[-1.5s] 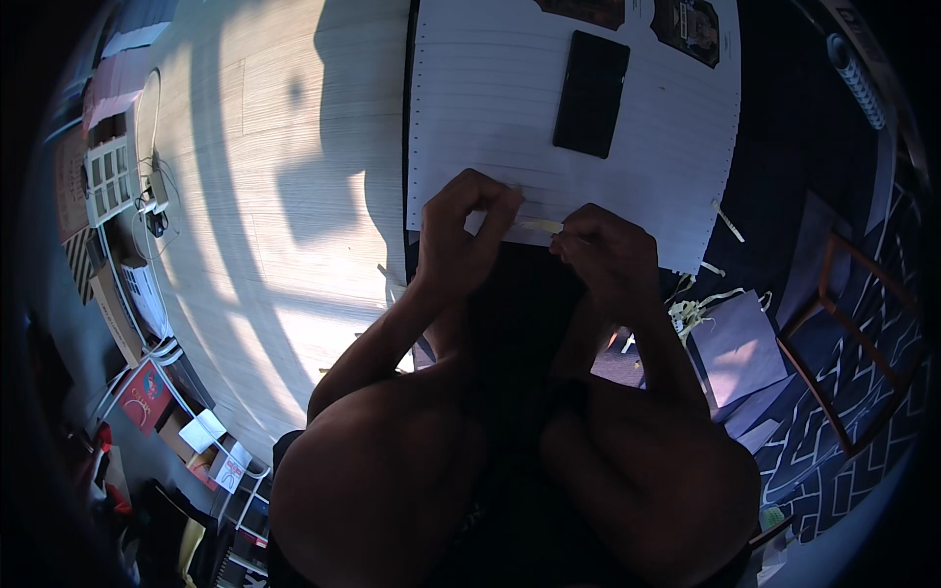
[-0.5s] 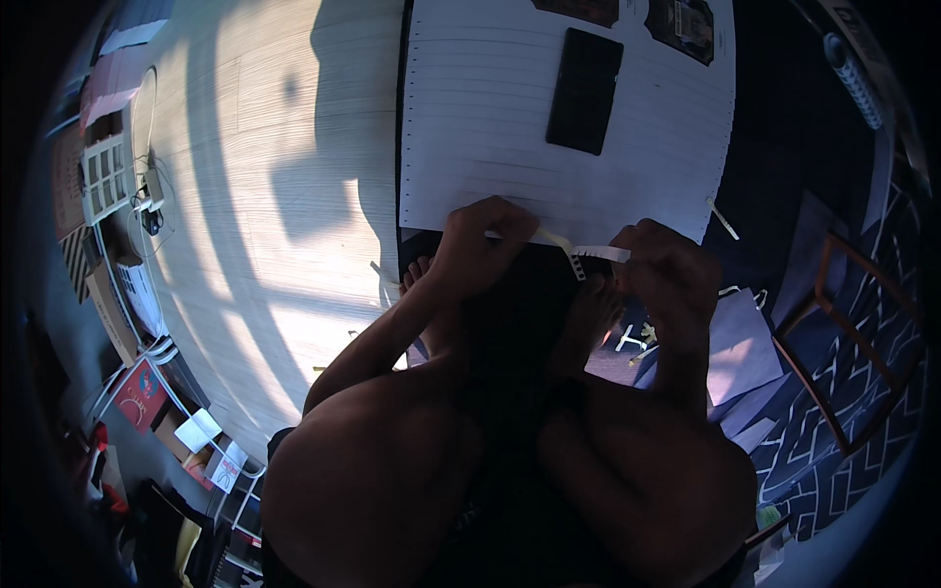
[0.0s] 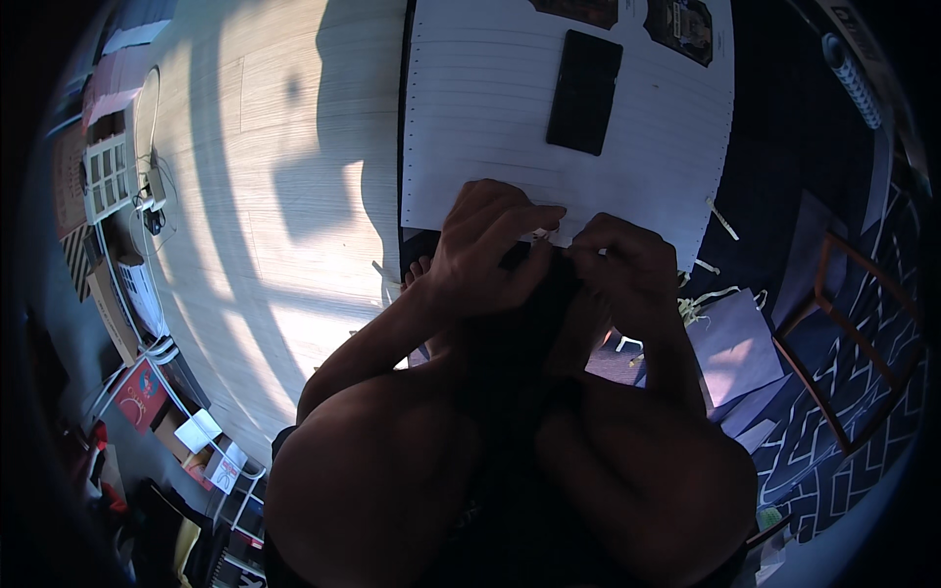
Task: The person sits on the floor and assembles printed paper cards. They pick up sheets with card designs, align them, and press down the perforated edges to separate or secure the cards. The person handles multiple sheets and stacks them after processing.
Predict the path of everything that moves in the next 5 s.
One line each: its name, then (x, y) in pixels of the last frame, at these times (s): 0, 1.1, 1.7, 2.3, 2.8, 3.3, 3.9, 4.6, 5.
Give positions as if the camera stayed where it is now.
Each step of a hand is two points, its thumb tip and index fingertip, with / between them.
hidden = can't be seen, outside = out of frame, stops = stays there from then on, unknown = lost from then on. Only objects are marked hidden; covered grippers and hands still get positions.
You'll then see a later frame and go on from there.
narrow white sticker strip with black dots: (545, 234) (521, 186) (505, 173) (500, 163) (503, 159) (497, 106) (444, 37) stops
left hand: (539, 237)/(551, 207) (492, 192)/(501, 164) (480, 195)/(464, 132) (473, 183)/(460, 118) (477, 183)/(462, 118) (428, 104)/(415, 64) (416, 50)/(411, 21) (421, 55)/(431, 27) (415, 53)/(421, 26)
right hand: (573, 254)/(573, 252) (536, 204)/(543, 183) (525, 182)/(517, 146) (511, 184)/(506, 174) (513, 177)/(511, 174) (507, 122)/(507, 118) (453, 42)/(457, 53) stops

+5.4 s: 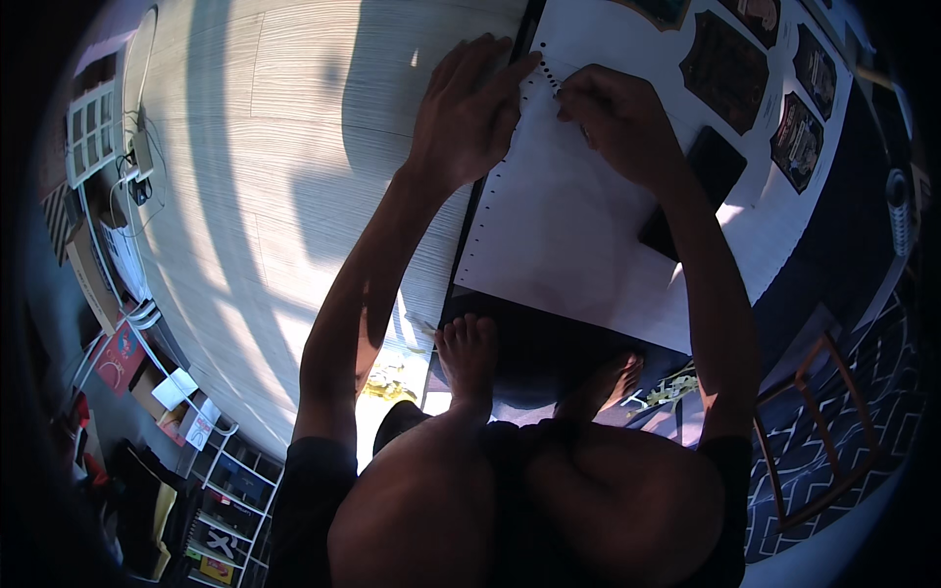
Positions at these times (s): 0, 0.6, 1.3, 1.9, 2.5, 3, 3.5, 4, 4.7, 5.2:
narrow white sticker strip with black dots: (554, 84) (552, 83) (543, 93) (545, 103) (551, 106) (567, 97) (559, 92) (576, 81) (556, 78) (540, 82)
left hand: (509, 90)/(532, 56) (508, 90)/(532, 59) (503, 106)/(524, 72) (498, 110)/(515, 74) (495, 129)/(528, 98) (499, 129)/(517, 93) (501, 131)/(519, 93) (503, 135)/(517, 95) (504, 134)/(523, 96) (507, 135)/(527, 99)
right hand: (568, 94)/(562, 105) (568, 93)/(563, 104) (559, 107)/(554, 111) (560, 114)/(557, 118) (557, 117)/(555, 119) (554, 111)/(563, 94) (541, 106)/(560, 82) (557, 103)/(579, 75) (535, 111)/(557, 75) (541, 109)/(552, 77)

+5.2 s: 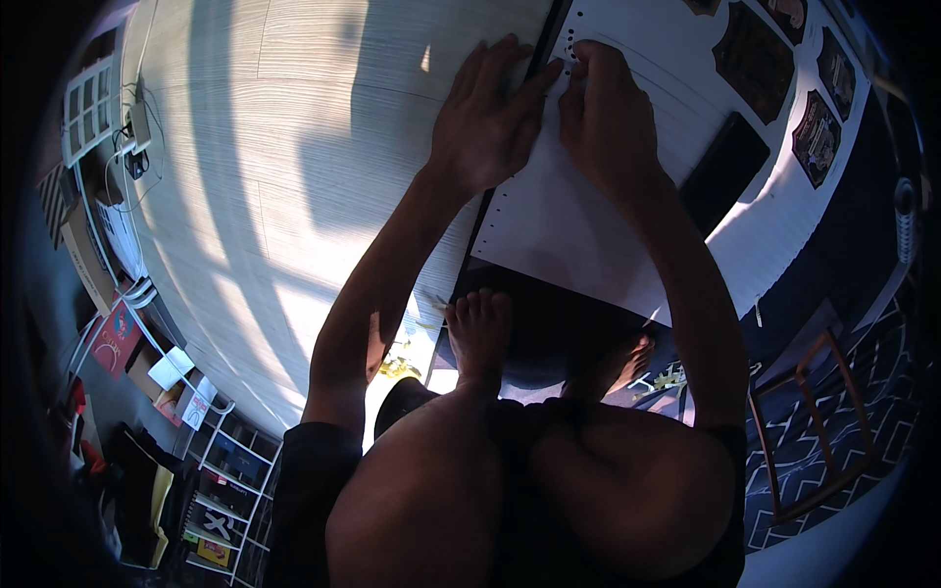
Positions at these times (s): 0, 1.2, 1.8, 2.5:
narrow white sticker strip with black dots: (573, 51) (610, 43) (571, 60) (604, 74)
left hand: (534, 103)/(559, 67) (536, 100)/(558, 65) (524, 106)/(531, 68) (540, 113)/(554, 81)
right hand: (572, 78)/(586, 47) (593, 65)/(609, 36) (565, 87)/(574, 57) (585, 106)/(599, 78)

